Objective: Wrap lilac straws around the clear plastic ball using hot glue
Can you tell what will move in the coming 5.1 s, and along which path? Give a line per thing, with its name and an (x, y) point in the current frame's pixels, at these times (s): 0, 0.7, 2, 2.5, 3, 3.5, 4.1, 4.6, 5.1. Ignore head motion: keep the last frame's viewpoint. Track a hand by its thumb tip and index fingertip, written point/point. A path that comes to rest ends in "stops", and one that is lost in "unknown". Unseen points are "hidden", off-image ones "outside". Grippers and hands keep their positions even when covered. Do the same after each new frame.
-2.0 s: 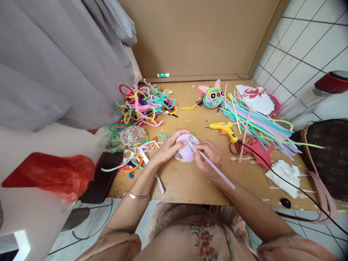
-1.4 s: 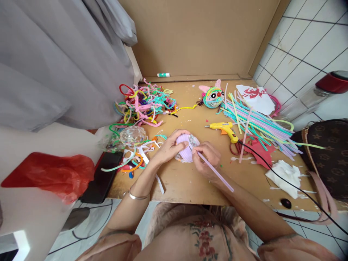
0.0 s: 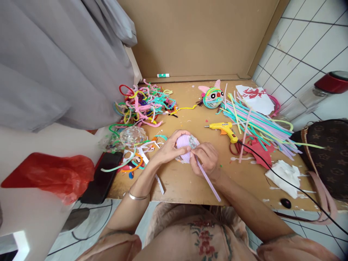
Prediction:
lilac pipe cleaner straw: (206, 175) (208, 177) (219, 168) (217, 172) (219, 169) (215, 169) (215, 171) (218, 168) (216, 167)
right hand: (193, 154)/(191, 156) (194, 154)/(192, 155) (190, 151)/(187, 137) (190, 155)/(185, 147) (189, 153)/(186, 140) (188, 153)/(187, 139) (190, 154)/(188, 148) (188, 153)/(187, 138) (189, 152)/(187, 138)

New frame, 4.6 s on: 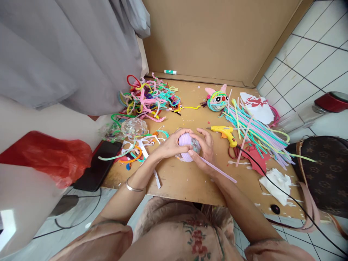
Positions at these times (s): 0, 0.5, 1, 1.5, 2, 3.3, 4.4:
right hand: (189, 151)/(190, 137) (190, 150)/(190, 137) (191, 152)/(190, 142) (191, 152)/(190, 143) (189, 151)/(189, 135) (194, 152)/(191, 146) (191, 149)/(190, 134)

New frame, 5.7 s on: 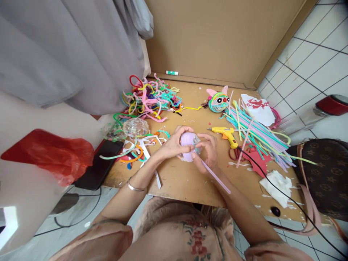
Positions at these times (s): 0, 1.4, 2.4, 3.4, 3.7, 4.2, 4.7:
clear plastic ball wrapped in lilac: (190, 146) (192, 140) (196, 144) (199, 146) (196, 144) stops
lilac pipe cleaner straw: (213, 174) (204, 152) (197, 127) (222, 150) (213, 156) (212, 158) (212, 160)
left hand: (192, 147)/(193, 133) (196, 147)/(197, 131) (197, 152)/(199, 132) (202, 156)/(203, 136) (199, 154)/(199, 133) stops
right hand: (194, 154)/(196, 148) (199, 146)/(199, 142) (206, 142)/(205, 137) (215, 147)/(208, 140) (209, 152)/(202, 147) (209, 153)/(203, 149) (206, 154)/(202, 150)

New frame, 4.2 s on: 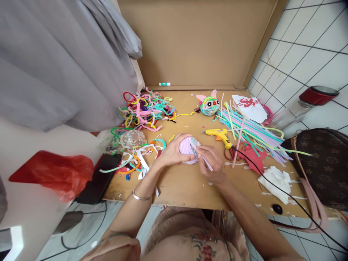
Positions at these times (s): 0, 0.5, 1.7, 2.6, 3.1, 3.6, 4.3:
lilac pipe cleaner straw: (204, 160) (204, 162) (198, 149) hidden hidden hidden hidden
yellow hot glue gun: (219, 135) (219, 135) (218, 133) (210, 129) stops
right hand: (201, 156)/(194, 152) (199, 156)/(193, 154) (215, 137)/(226, 134) (211, 136)/(215, 129) stops

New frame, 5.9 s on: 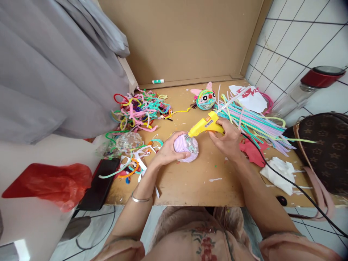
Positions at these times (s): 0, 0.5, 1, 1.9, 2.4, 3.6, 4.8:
yellow hot glue gun: (207, 125) (207, 124) (207, 125) (207, 124) (207, 124) (214, 129) (216, 129)
right hand: (211, 131)/(213, 125) (211, 131)/(213, 125) (210, 130)/(213, 126) (211, 131)/(213, 125) (211, 131)/(212, 126) (216, 125)/(217, 124) (197, 147)/(190, 148)

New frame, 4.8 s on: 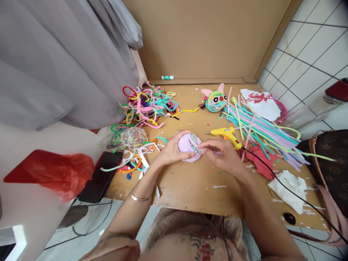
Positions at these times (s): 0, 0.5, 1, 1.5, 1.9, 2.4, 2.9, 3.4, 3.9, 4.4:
lilac pipe cleaner straw: (201, 147) (200, 148) (197, 150) (196, 152) (199, 164) (199, 165) (199, 166) (200, 167) (203, 166) (205, 164)
left hand: (194, 154)/(191, 134) (194, 155)/(191, 134) (195, 155)/(191, 134) (194, 154)/(191, 134) (190, 146)/(192, 135) (190, 145)/(191, 135) (188, 141)/(192, 135) stops
right hand: (205, 151)/(197, 151) (201, 150)/(199, 150) (199, 151)/(195, 151) (197, 153)/(195, 152) (196, 153)/(195, 151) stops

